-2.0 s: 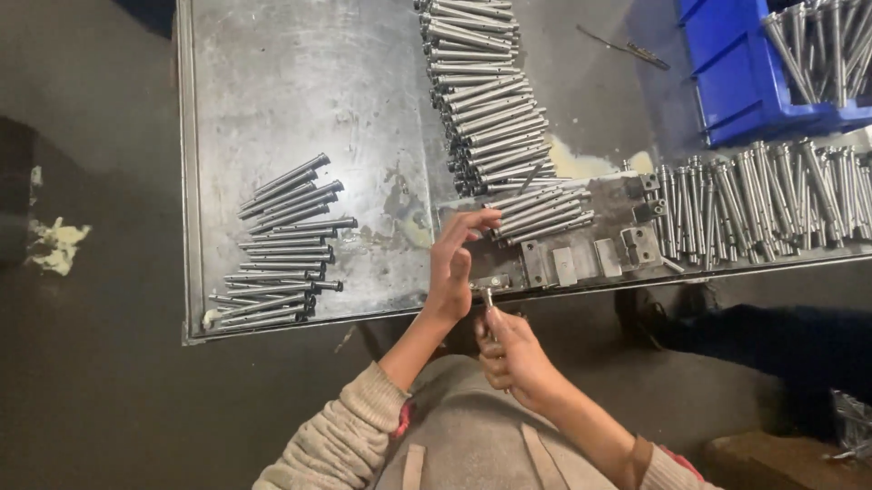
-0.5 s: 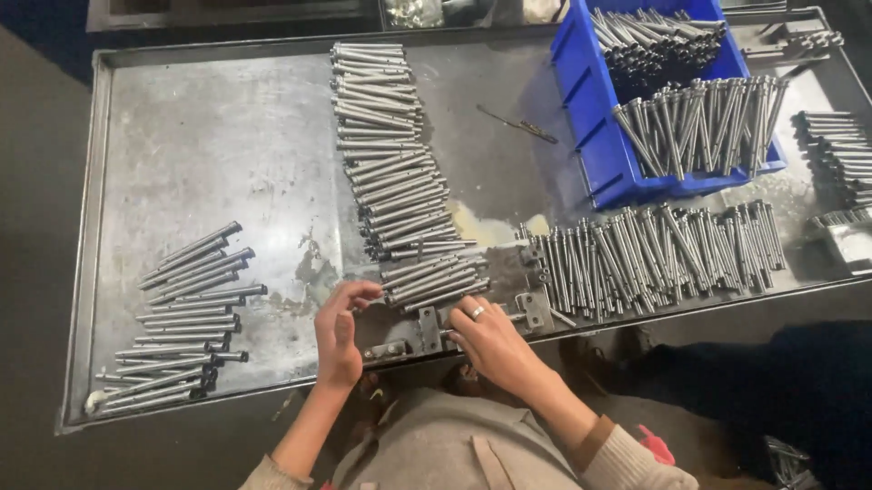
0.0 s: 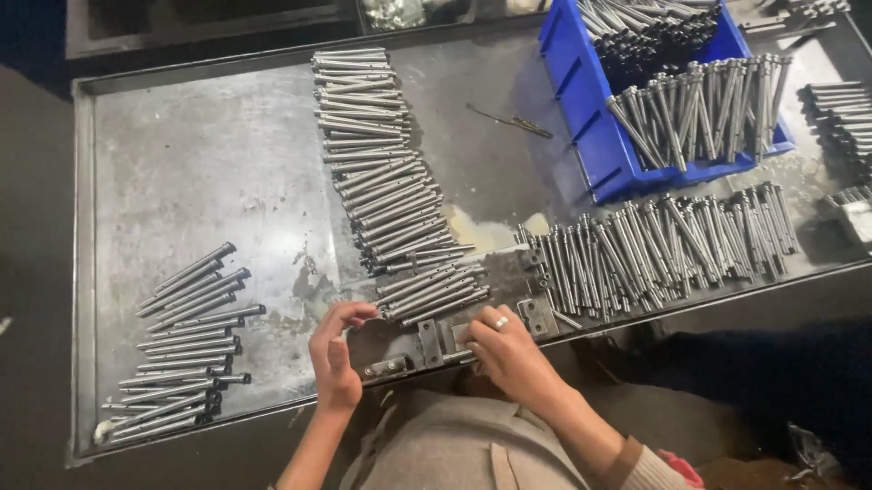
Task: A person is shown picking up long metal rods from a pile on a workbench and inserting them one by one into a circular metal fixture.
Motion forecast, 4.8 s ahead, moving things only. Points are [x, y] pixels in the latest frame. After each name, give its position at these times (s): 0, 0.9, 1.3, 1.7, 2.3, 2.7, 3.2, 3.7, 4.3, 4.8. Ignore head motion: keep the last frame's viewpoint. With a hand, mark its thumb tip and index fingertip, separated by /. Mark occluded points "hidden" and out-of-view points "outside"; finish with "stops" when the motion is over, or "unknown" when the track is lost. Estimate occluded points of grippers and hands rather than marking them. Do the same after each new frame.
bundle of metal rods: [196, 299] [196, 299] [196, 299] [199, 279] [219, 282] [339, 325] [339, 338] [335, 345] [344, 334] [334, 333]
long metal rod: hidden hidden hidden hidden hidden [372, 326] [438, 334] [384, 423] [483, 336] [552, 342]
left hand: [335, 339]/[377, 315] [349, 328]/[377, 309] [190, 385]/[183, 314] [212, 351]/[211, 249] [217, 309]/[210, 283] [372, 348]/[345, 292] [376, 341]/[354, 317] [370, 349]/[349, 324] [379, 333]/[357, 317] [365, 318]/[348, 316]
right hand: [476, 341]/[468, 347] [611, 243]/[658, 212] [551, 299]/[562, 271] [500, 317]/[502, 301] [439, 353]/[432, 345] [385, 344]/[364, 317] [427, 337]/[419, 331] [381, 383]/[371, 406] [463, 338]/[459, 329] [513, 346]/[515, 345]

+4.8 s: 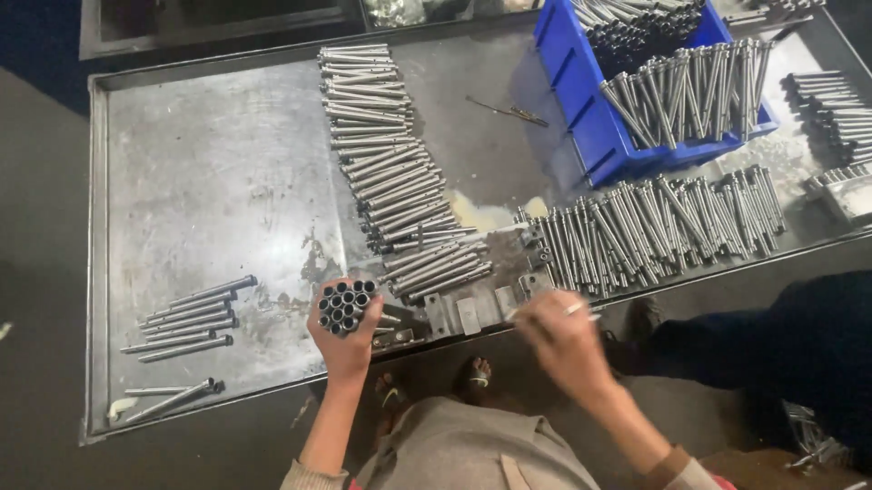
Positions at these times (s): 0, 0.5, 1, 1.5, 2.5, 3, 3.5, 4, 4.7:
bundle of metal rods: [347, 308] [354, 313] [342, 311] [339, 309] [353, 301] [350, 302] [357, 309] [331, 315] [345, 318]
long metal rod: hidden [409, 302] [395, 377] [397, 395] [484, 314] [576, 292] hidden hidden hidden
long metal rod: hidden hidden hidden hidden hidden hidden [406, 304] [390, 385] [487, 309]
left hand: [377, 292]/[361, 291] [389, 310]/[369, 292] [377, 312]/[357, 300] [372, 311]/[352, 303] [385, 295]/[369, 287] [391, 291]/[371, 282] [407, 319]/[375, 288] [364, 309]/[353, 301] [387, 310]/[368, 296]
right hand: [518, 321]/[520, 319] [408, 319]/[401, 279] [387, 364]/[385, 395] [391, 358]/[388, 389] [460, 320]/[458, 310] [543, 295]/[540, 290] [402, 336]/[396, 307] [386, 367]/[383, 395] [461, 317]/[463, 314]

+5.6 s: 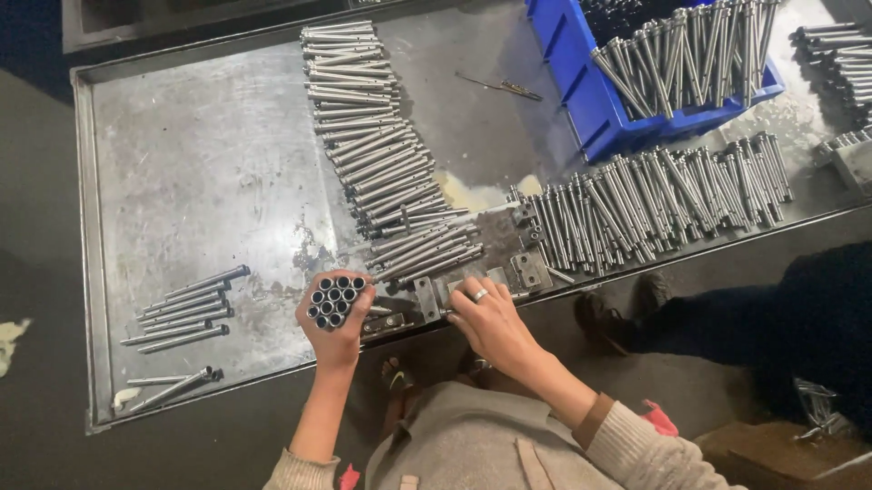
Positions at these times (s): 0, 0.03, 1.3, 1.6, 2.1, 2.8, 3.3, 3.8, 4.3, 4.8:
bundle of metal rods: [335, 302] [335, 302] [339, 309] [326, 315] [322, 308] [313, 307] [344, 304] [341, 302] [341, 299] [321, 316]
long metal rod: hidden hidden hidden [428, 290] [392, 380] [334, 393] [483, 307] [480, 289] hidden hidden
left hand: [372, 283]/[361, 282] [373, 283]/[361, 282] [378, 304]/[355, 282] [372, 314]/[353, 294] [357, 307]/[344, 295] [351, 299]/[336, 294] [387, 298]/[362, 277] [378, 282]/[357, 278] [379, 287]/[360, 284] [354, 301]/[343, 296]
right hand: [450, 318]/[457, 312] [449, 319]/[458, 314] [405, 285]/[391, 268] [416, 304]/[411, 313] [386, 346]/[384, 373] [328, 399]/[358, 421] [451, 321]/[453, 315] [448, 302]/[453, 300] [595, 199]/[641, 159] [419, 316]/[416, 334]

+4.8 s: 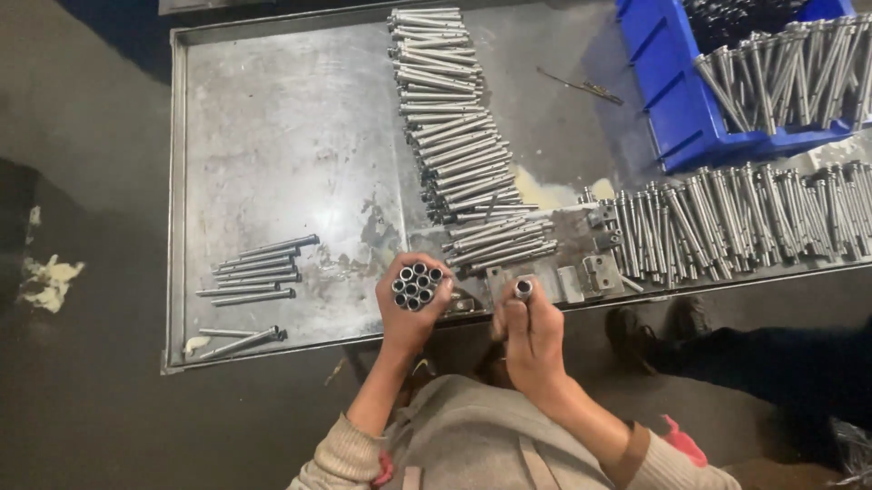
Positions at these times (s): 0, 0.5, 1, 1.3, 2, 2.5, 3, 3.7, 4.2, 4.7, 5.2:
bundle of metal rods: [416, 286] [403, 279] [425, 299] [434, 281] [437, 285] [404, 277] [408, 274] [416, 273] [418, 276] [408, 293] [398, 281]
long metal rod: [523, 293] [458, 357] [552, 297] [553, 278] hidden hidden hidden hidden hidden hidden hidden
long metal rod: hidden hidden hidden hidden hidden [458, 359] [454, 359] [549, 283] hidden hidden hidden
long metal rod: hidden hidden hidden hidden hidden hidden hidden hidden hidden [516, 278] [452, 359]
left hand: [448, 275]/[439, 270] [440, 272]/[430, 264] [469, 295]/[452, 286] [468, 271]/[459, 265] [471, 275]/[465, 264] [440, 270]/[430, 270] [449, 267]/[432, 268] [453, 257]/[439, 262] [450, 259]/[444, 260] [446, 279]/[438, 279] [425, 270]/[428, 270]
right hand: [516, 297]/[504, 315] [453, 321]/[441, 344] [525, 305]/[520, 294] [518, 287]/[520, 285] [519, 275]/[519, 245] [452, 321]/[444, 352] [448, 317]/[439, 343] [514, 290]/[516, 287] [687, 203]/[739, 171] [511, 279]/[502, 310] [445, 324]/[444, 353]

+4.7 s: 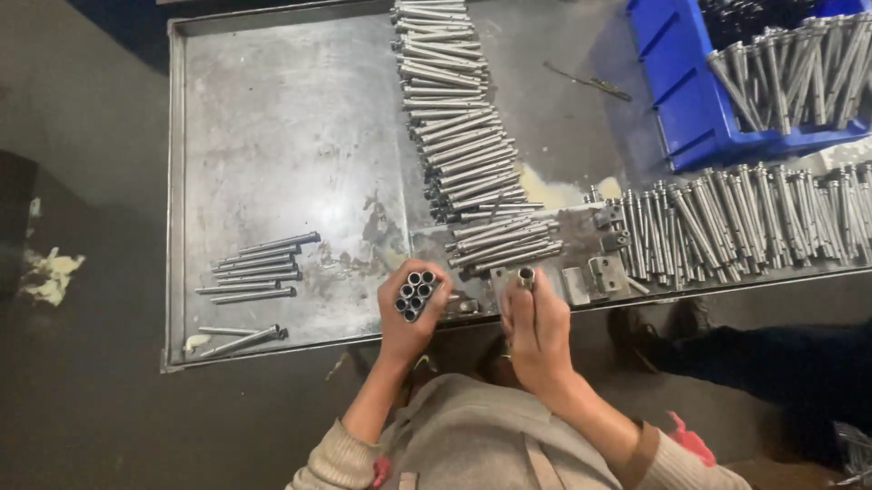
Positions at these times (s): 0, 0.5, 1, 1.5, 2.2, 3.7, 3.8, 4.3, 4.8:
bundle of metal rods: [416, 294] [405, 282] [409, 291] [413, 274] [428, 274] [406, 276] [406, 276] [430, 272] [428, 273]
long metal rod: [526, 280] [458, 361] [482, 359] [561, 297] hidden hidden hidden hidden hidden
long metal rod: hidden hidden hidden hidden hidden [450, 349] [453, 378] [448, 106] hidden
left hand: [454, 280]/[446, 280] [433, 271]/[436, 271] [445, 276]/[443, 269] [442, 254]/[441, 252] [463, 258]/[460, 254] [443, 258]/[435, 267] [438, 259]/[435, 268] [457, 257]/[456, 268] [472, 288]/[452, 262]
right hand: [521, 281]/[511, 313] [452, 325]/[450, 355] [476, 322]/[467, 343] [529, 298]/[527, 291] [697, 209]/[748, 176] [447, 343]/[458, 376] [451, 388]/[470, 399] [437, 130]/[424, 111] [475, 299]/[457, 281]

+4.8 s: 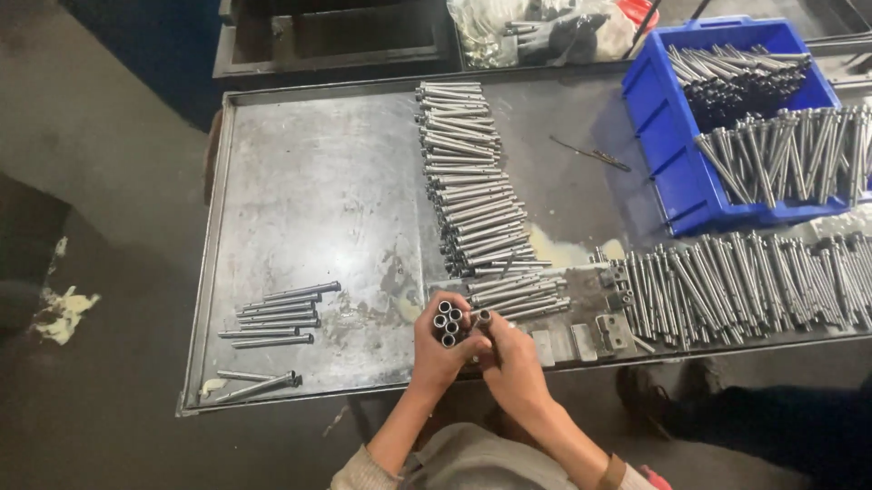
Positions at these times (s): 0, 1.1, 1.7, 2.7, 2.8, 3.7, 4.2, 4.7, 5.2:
bundle of metal rods: [447, 323] [438, 324] [446, 325] [461, 348] [453, 345] [437, 327] [445, 326] [438, 321] [436, 318]
long metal rod: [485, 324] [496, 408] [569, 357] hidden hidden hidden hidden hidden hidden
long metal rod: hidden hidden hidden [490, 341] [505, 340] [469, 418] [477, 405] [555, 335] [740, 278]
left hand: [488, 338]/[469, 314] [469, 309]/[467, 321] [474, 309]/[472, 315] [497, 341]/[497, 328] [489, 329]/[493, 326] [465, 319]/[467, 318] [471, 317]/[470, 312] [456, 306]/[465, 302] [452, 305]/[459, 295]
right hand: [488, 350]/[471, 332] [492, 377]/[482, 402] [538, 366]/[537, 360] [483, 354]/[469, 331] [488, 344]/[484, 336] [464, 379]/[451, 404] [478, 404]/[469, 417] [521, 340]/[523, 336] [718, 274]/[703, 266]

